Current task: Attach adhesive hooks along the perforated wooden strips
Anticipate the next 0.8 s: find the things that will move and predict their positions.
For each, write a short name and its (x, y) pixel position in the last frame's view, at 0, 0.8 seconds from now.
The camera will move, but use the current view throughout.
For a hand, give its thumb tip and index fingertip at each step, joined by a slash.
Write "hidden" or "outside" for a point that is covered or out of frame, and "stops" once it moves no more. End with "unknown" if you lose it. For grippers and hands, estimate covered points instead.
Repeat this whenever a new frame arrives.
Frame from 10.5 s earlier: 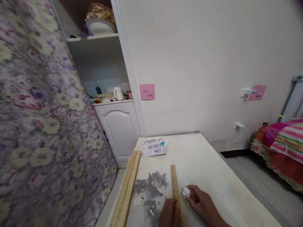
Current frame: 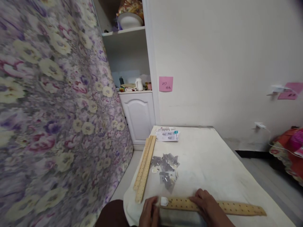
left hand: (160, 207)/(160, 199) (165, 208)/(170, 201)

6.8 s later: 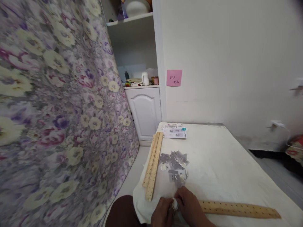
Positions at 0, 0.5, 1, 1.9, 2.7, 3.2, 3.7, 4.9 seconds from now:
left hand: (172, 207)/(175, 203) (172, 208)/(175, 198) (172, 209)/(176, 200) (172, 208)/(174, 199) (175, 211)/(177, 206) (174, 206)/(176, 208) (170, 215)/(172, 198) (171, 209)/(173, 196)
right hand: (181, 199)/(177, 201) (183, 210)/(175, 201) (182, 208)/(173, 203) (183, 208)/(174, 203) (181, 209)/(175, 209) (181, 212)/(173, 208) (182, 210)/(175, 206) (182, 210)/(174, 200)

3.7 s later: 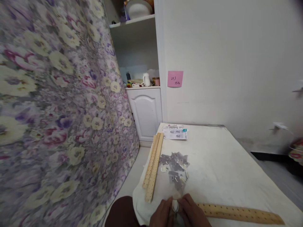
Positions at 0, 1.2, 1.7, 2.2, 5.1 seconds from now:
right hand: (182, 212)/(175, 208) (182, 212)/(174, 202) (181, 210)/(176, 208) (190, 214)/(180, 201) (199, 208)/(195, 204)

